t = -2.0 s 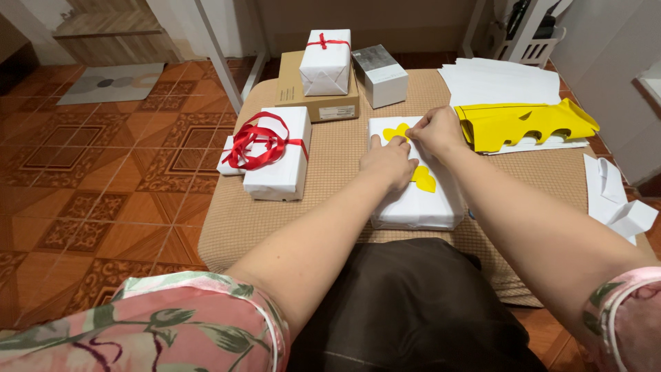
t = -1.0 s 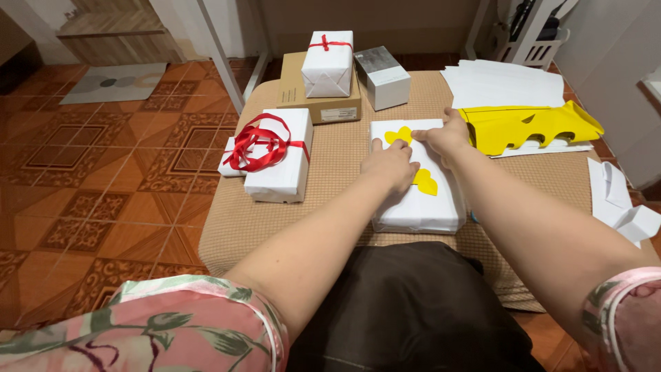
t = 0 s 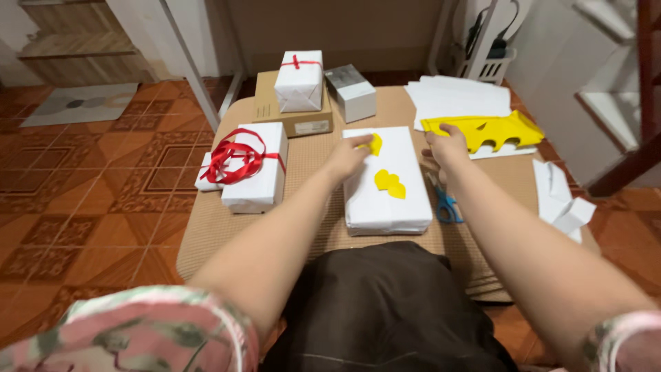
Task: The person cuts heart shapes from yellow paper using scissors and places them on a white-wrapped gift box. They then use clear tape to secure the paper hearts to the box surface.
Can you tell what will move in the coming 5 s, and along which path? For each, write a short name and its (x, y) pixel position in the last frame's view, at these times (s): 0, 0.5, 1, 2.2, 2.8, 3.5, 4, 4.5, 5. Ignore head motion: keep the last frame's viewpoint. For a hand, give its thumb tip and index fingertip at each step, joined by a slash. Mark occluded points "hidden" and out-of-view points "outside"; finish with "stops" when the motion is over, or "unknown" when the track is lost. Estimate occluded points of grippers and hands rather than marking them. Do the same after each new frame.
medium yellow paper heart: (383, 180) (383, 180) (383, 180) (375, 191) (392, 168) stops
small yellow paper heart: (397, 189) (397, 189) (397, 189) (407, 197) stops
left hand: (367, 150)/(372, 138) (356, 166)/(357, 144) (372, 161)/(377, 145) (368, 187)/(368, 174) (377, 164)/(371, 153) (388, 191)/(391, 177) (385, 189)/(390, 177) (372, 179)/(376, 159) (381, 192)/(386, 169)
right hand: (427, 136)/(439, 125) (438, 171)/(428, 153) (424, 185)/(410, 169) (407, 200)/(412, 186) (405, 164)/(407, 155) (405, 170)/(409, 167) (411, 198)/(420, 191) (471, 175)/(470, 173) (490, 212)/(495, 209)

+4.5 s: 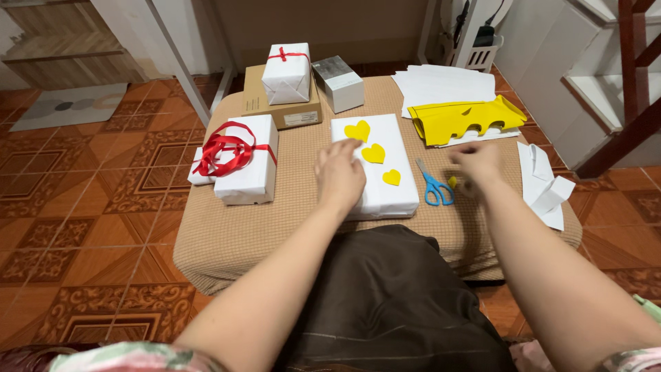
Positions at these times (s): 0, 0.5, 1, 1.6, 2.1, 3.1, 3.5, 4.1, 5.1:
small roll of clear tape: hidden (472, 185) (423, 143) (379, 151) (377, 151) (362, 166) (357, 171) (349, 165) (356, 174)
blue-handled scissors: (432, 185) (432, 185) (432, 185) hidden hidden hidden (427, 181) (423, 166) (401, 171)
left hand: (356, 163)/(360, 143) (364, 173)/(367, 150) (394, 160)/(393, 159) (383, 162)/(374, 156) (383, 158)/(368, 152) (372, 163)/(372, 159) (363, 159)/(363, 155) (354, 148)/(354, 144) (364, 158)/(367, 142)
right hand: (450, 156)/(450, 154) (471, 192)/(475, 189) (426, 160)/(429, 149) (397, 138)/(391, 138) (390, 142)/(389, 143) (385, 149)/(383, 148) (436, 167)/(440, 164) (429, 167)/(430, 170) (413, 182)/(411, 183)

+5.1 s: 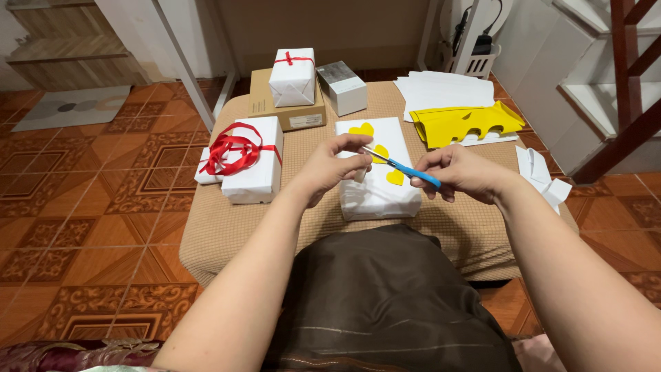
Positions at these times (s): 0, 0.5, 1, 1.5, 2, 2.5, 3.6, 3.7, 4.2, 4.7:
small roll of clear tape: (359, 175) (357, 173) (356, 178) (359, 177) (362, 188) hidden hidden hidden hidden hidden
blue-handled scissors: (405, 170) (405, 169) (410, 172) (441, 186) (436, 190) stops
piece of clear tape: hidden hidden hidden hidden hidden (379, 153) (378, 152) (380, 152) (392, 148) (384, 150)
left hand: (367, 160)/(370, 144) (367, 162)/(373, 145) (366, 166)/(370, 138) (365, 161)/(358, 124) (371, 178)/(356, 125) (364, 186)/(366, 127) (361, 188)/(365, 131) (364, 193)/(367, 137) (375, 170)/(374, 156) (389, 175)/(380, 162)
right hand: (415, 183)/(413, 184) (417, 181)/(414, 183) (424, 183)/(418, 185) (448, 196)/(457, 194) (426, 154)/(424, 150) (384, 157)/(386, 150) (386, 160)/(388, 156) (390, 156)/(393, 153) (406, 146)/(410, 149) (387, 143)/(390, 143)

